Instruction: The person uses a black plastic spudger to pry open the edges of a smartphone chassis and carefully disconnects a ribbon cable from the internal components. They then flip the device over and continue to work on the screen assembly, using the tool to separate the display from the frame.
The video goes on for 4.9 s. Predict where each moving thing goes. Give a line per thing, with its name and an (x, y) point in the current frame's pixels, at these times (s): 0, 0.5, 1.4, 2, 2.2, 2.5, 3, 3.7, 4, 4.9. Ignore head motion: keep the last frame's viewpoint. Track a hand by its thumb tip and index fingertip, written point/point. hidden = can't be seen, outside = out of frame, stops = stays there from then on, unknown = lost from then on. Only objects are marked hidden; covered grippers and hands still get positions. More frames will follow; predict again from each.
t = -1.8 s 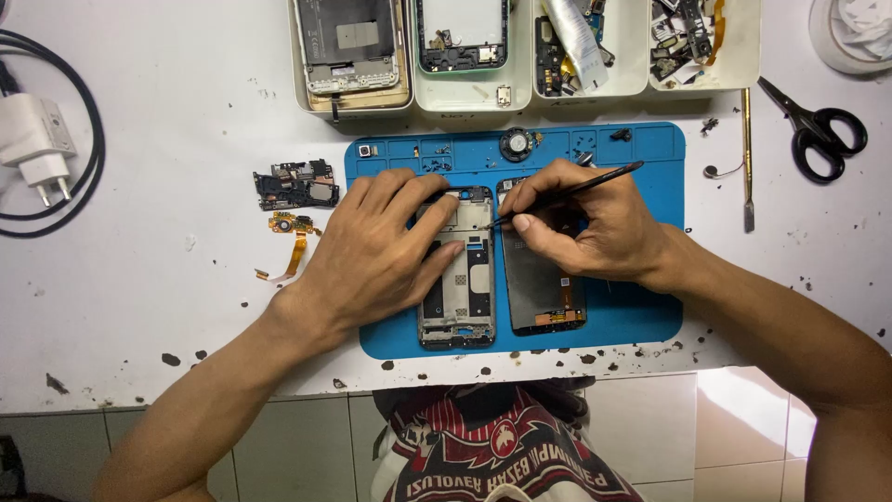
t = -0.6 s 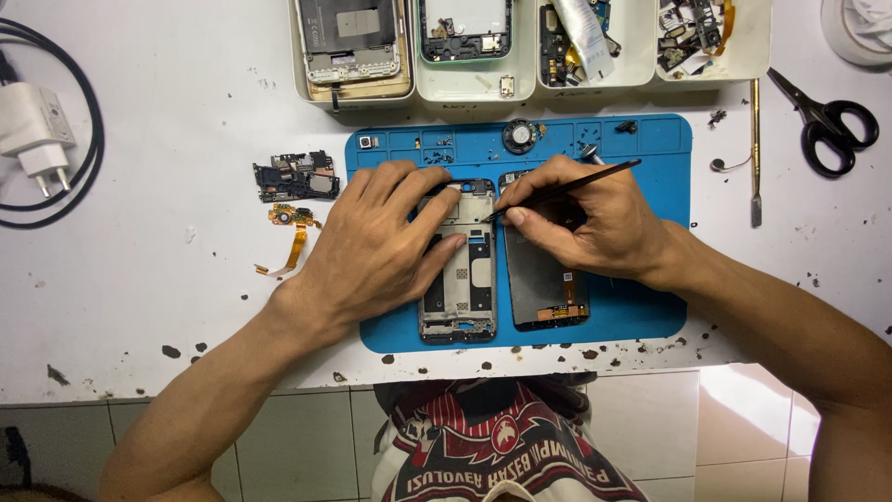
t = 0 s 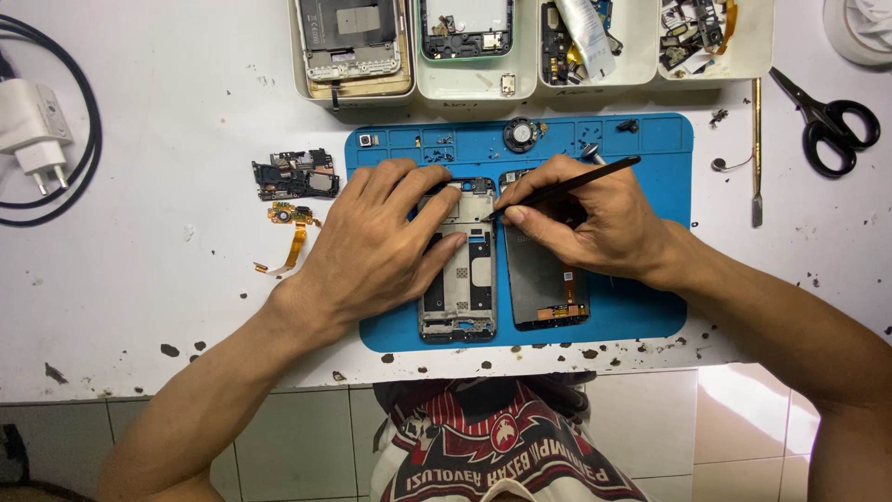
black tweezers: (566, 185) (562, 187) (566, 197) (566, 198) (567, 202) (566, 186) (561, 195) (563, 186) (564, 184) (597, 154)
right hand: (509, 214)/(505, 196) (508, 218)/(507, 198) (509, 224)/(509, 204) (508, 225)/(510, 205) (510, 229)/(508, 207) (511, 216)/(506, 197) (508, 222)/(509, 201) (510, 211)/(509, 193) (509, 211)/(508, 193) (535, 181)/(540, 161)

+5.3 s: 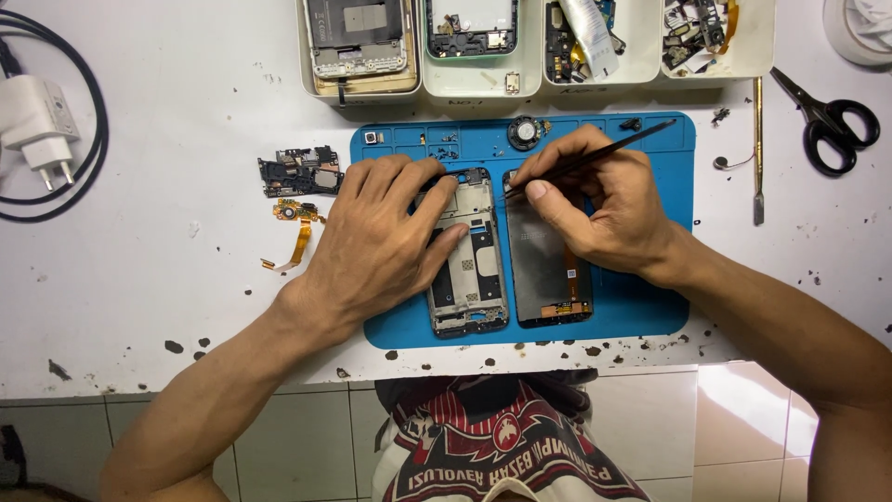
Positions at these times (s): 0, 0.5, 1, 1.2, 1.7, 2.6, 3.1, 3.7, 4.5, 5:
black tweezers: (591, 158) (579, 167) (581, 172) (572, 180) (570, 190) (570, 172) (570, 174) (574, 201) (560, 218) (563, 190)
right hand: (531, 187)/(535, 168) (521, 196)/(524, 175) (521, 197)/(527, 175) (517, 208)/(519, 183) (515, 212)/(517, 191) (514, 202)/(517, 181) (515, 200)/(516, 183) (516, 222)/(516, 200) (506, 228)/(509, 215) (507, 217)/(509, 197)

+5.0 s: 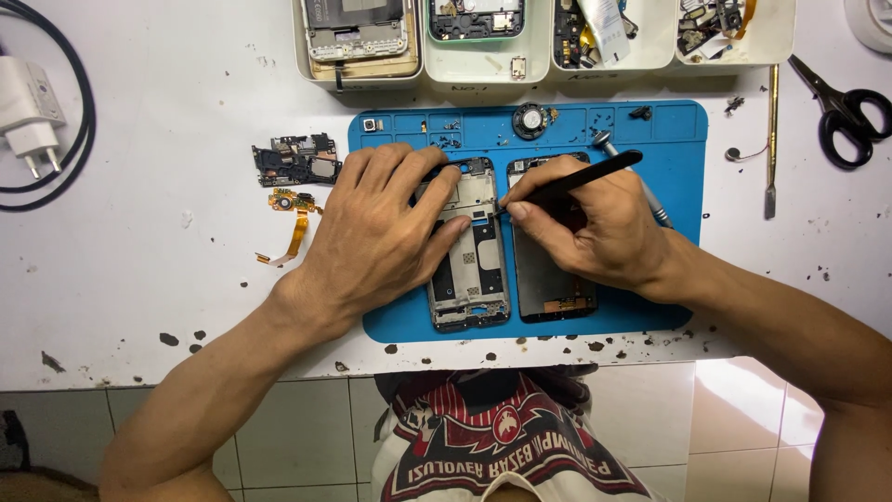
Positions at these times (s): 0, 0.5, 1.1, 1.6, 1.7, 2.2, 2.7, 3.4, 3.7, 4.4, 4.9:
black tweezers: (570, 181) (573, 187) (572, 189) (590, 158) (591, 162) (585, 177) (595, 180) (575, 197) (575, 192) (574, 193) (583, 179)
left hand: (471, 216)/(452, 174) (453, 196)/(451, 174) (451, 198)/(452, 175) (433, 183)/(443, 172) (445, 190)/(444, 193) (433, 184)/(442, 170) (421, 189)/(445, 183) (445, 214)/(456, 206) stops
right hand: (511, 209)/(514, 188) (513, 211)/(515, 193) (513, 211)/(515, 193) (530, 189)/(531, 171) (529, 191)/(526, 171) (521, 211)/(520, 186) (529, 210)/(529, 188) (511, 220)/(515, 203) (513, 217)/(516, 198) (512, 215)/(515, 198) (520, 205)/(527, 187)

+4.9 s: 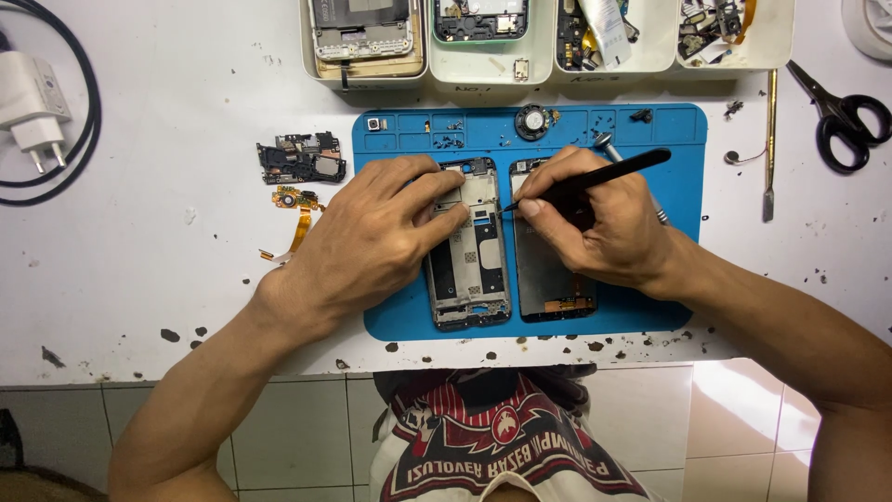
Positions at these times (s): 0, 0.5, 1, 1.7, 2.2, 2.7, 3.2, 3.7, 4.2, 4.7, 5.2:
black tweezers: (585, 180) (573, 209) (583, 178) (631, 147) (634, 153) (664, 189) (638, 228) (685, 192) (576, 355) (548, 340) (528, 335)
smartphone chassis frame: (466, 244) (465, 244) (465, 245) (466, 245) (469, 256) (463, 256) (459, 261) (466, 223) (444, 271) (461, 268) (459, 267)
left hand: (451, 211)/(461, 203) (449, 214)/(461, 203) (450, 213)/(461, 205) (474, 207)/(483, 169) (475, 217)/(501, 158) (466, 208)/(466, 147) (455, 207)/(452, 158) (431, 203)/(434, 166) (397, 299)/(369, 301) (417, 300)/(425, 275) (412, 301)/(420, 275)
right hand: (522, 205)/(530, 187) (512, 223)/(521, 206) (522, 205)/(527, 185) (561, 175)/(573, 151) (565, 185)/(574, 155) (580, 223)/(596, 199) (557, 245)/(568, 224) (605, 223)/(602, 191) (516, 354)/(524, 333) (486, 325)/(488, 315) (468, 315)/(474, 309)

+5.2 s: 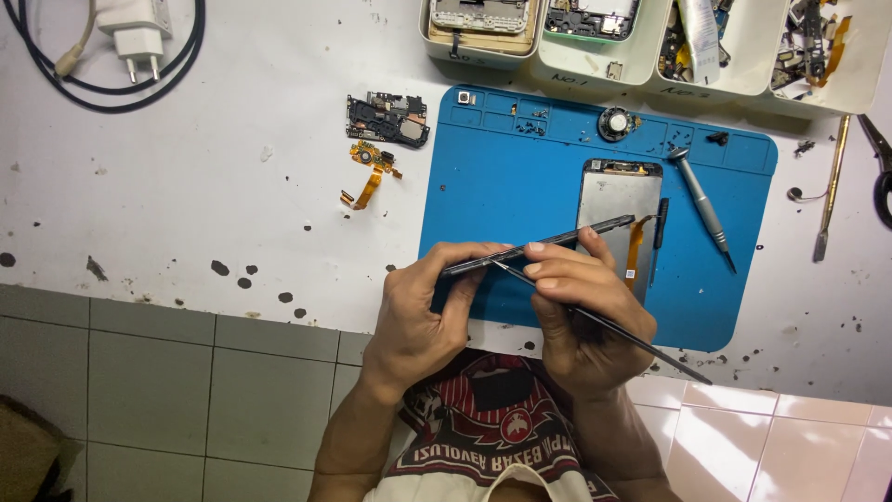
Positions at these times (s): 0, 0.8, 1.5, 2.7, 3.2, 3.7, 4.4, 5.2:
black tweezers: (599, 319) (595, 326) (604, 329) (625, 334) (602, 335) (589, 331) stops
right hand: (539, 292)/(547, 288) (527, 296)/(531, 297) (538, 296)/(545, 296) (559, 301)/(566, 300) (534, 305)/(544, 302) (524, 296)/(527, 294) stops

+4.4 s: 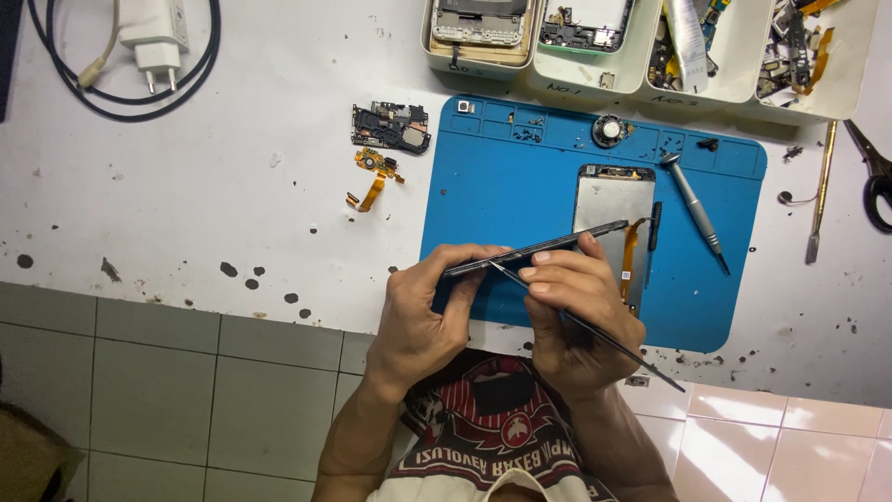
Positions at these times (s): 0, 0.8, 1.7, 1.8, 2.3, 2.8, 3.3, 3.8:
black tweezers: (587, 325) (587, 325) (591, 323) (588, 323) (587, 321) (590, 322) (598, 321) (635, 307)
smartphone chassis frame: (537, 250) (537, 250) (536, 251) (537, 249) (536, 249) (537, 251) (537, 251) (513, 237)
right hand: (526, 293)/(528, 291) (525, 292)/(528, 293) (529, 293)/(531, 291) (525, 290)/(528, 291) (525, 291)/(528, 292) (528, 293)/(531, 292) (535, 293)/(538, 293) (586, 303)/(583, 293)

